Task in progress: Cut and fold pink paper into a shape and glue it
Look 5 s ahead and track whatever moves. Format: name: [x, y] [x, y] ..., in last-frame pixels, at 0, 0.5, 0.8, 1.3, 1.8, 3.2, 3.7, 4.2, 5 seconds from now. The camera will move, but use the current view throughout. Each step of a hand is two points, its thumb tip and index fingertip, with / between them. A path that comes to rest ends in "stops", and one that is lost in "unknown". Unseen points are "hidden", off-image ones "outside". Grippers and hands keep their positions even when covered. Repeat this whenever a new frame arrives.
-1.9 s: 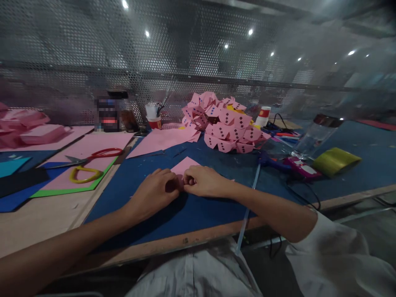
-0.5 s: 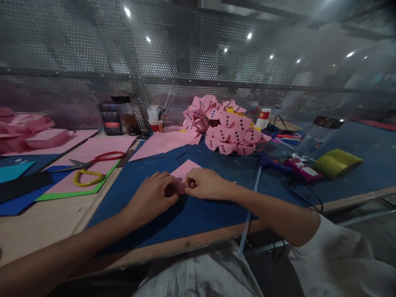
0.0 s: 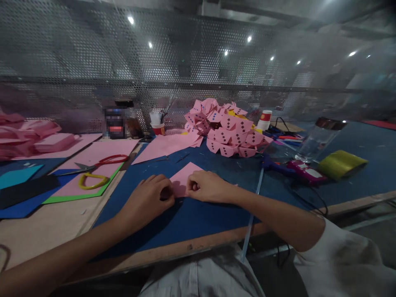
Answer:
left hand: [170, 195]/[170, 195] [164, 195]/[161, 197] [161, 196]/[158, 199] [158, 197]/[156, 199] [155, 197]/[153, 198] [144, 199]/[141, 200] [140, 199]/[138, 200] [161, 196]/[165, 195] [177, 194]/[178, 198]
right hand: [190, 192]/[190, 191] [190, 193]/[191, 192] [190, 193]/[191, 192] [190, 193]/[192, 192] [190, 193]/[192, 192] [190, 194]/[192, 193] [190, 194]/[191, 193] [192, 193]/[191, 192] [203, 193]/[196, 191]

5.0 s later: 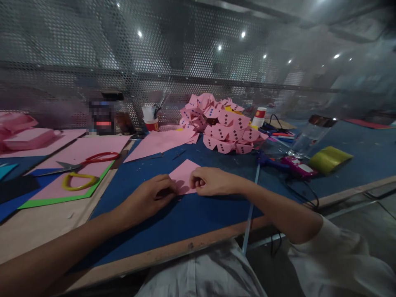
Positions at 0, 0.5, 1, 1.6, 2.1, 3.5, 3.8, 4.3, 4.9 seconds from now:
left hand: [175, 193]/[176, 197] [174, 193]/[176, 194] [173, 194]/[173, 197] [173, 190]/[173, 191] [175, 191]/[170, 193] [150, 195]/[147, 197] [149, 195]/[147, 198] [166, 194]/[164, 194] [175, 191]/[185, 192]
right hand: [202, 190]/[194, 189] [193, 193]/[192, 190] [195, 189]/[193, 191] stops

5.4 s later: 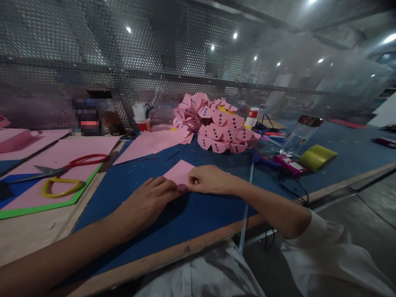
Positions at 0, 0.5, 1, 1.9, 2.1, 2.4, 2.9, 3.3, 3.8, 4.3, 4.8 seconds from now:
left hand: [171, 196]/[185, 194] [171, 195]/[184, 196] [170, 195]/[186, 194] [169, 195]/[186, 193] [168, 194]/[185, 194] [169, 194]/[185, 193] [169, 194]/[185, 194] [168, 193]/[187, 191] [170, 192]/[193, 188] [170, 194]/[192, 190] [169, 195]/[189, 190]
right hand: [187, 188]/[193, 187] [191, 189]/[196, 187] [199, 188]/[202, 186] [211, 184]/[213, 183] [214, 183]/[215, 182] [219, 182]/[221, 182] [223, 181]/[224, 181] [223, 181]/[227, 181] [224, 182]/[226, 179] [201, 183]/[201, 183] [196, 188]/[195, 187]

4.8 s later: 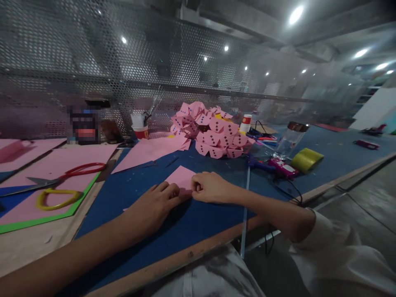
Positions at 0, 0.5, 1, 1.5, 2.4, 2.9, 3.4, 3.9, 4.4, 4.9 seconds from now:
left hand: [170, 201]/[189, 195] [171, 199]/[192, 195] [171, 198]/[193, 193] [171, 198]/[193, 194] [171, 199]/[193, 193] [175, 197]/[184, 199] [181, 193]/[183, 194] [176, 197]/[178, 196] [173, 198]/[174, 196] [168, 198]/[167, 199]
right hand: [196, 193]/[196, 192] [207, 191]/[207, 189] [218, 188]/[217, 187] [225, 185]/[224, 185] [228, 173]/[228, 174] [194, 193]/[192, 192] stops

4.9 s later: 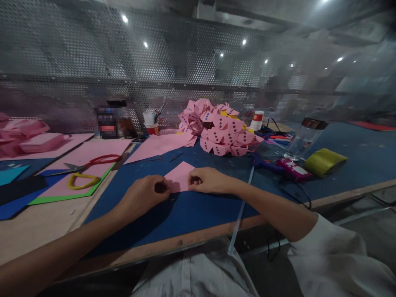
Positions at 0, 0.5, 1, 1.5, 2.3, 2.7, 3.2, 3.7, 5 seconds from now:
left hand: [168, 190]/[167, 191] [162, 192]/[161, 192] [158, 193]/[158, 193] [151, 194]/[151, 192] [152, 194]/[150, 194] [150, 194]/[149, 193] [146, 195]/[145, 194] [142, 195]/[141, 195] [136, 195]/[133, 197]

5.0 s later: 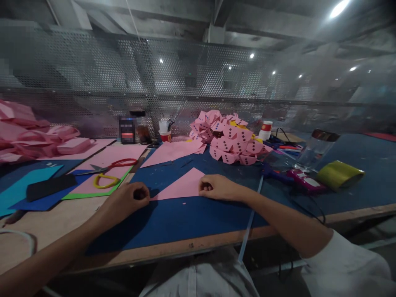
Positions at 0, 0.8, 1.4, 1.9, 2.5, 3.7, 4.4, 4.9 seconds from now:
left hand: [151, 197]/[148, 198] [157, 194]/[157, 193] [173, 196]/[173, 198] [174, 196]/[174, 196] [177, 198]/[175, 199] [181, 193]/[175, 196] stops
right hand: [203, 194]/[201, 194] [203, 194]/[202, 194] [213, 192]/[205, 192] [202, 195]/[201, 194] [205, 195]/[202, 197] [199, 195]/[202, 194] [201, 195]/[204, 194] [204, 196]/[208, 195]

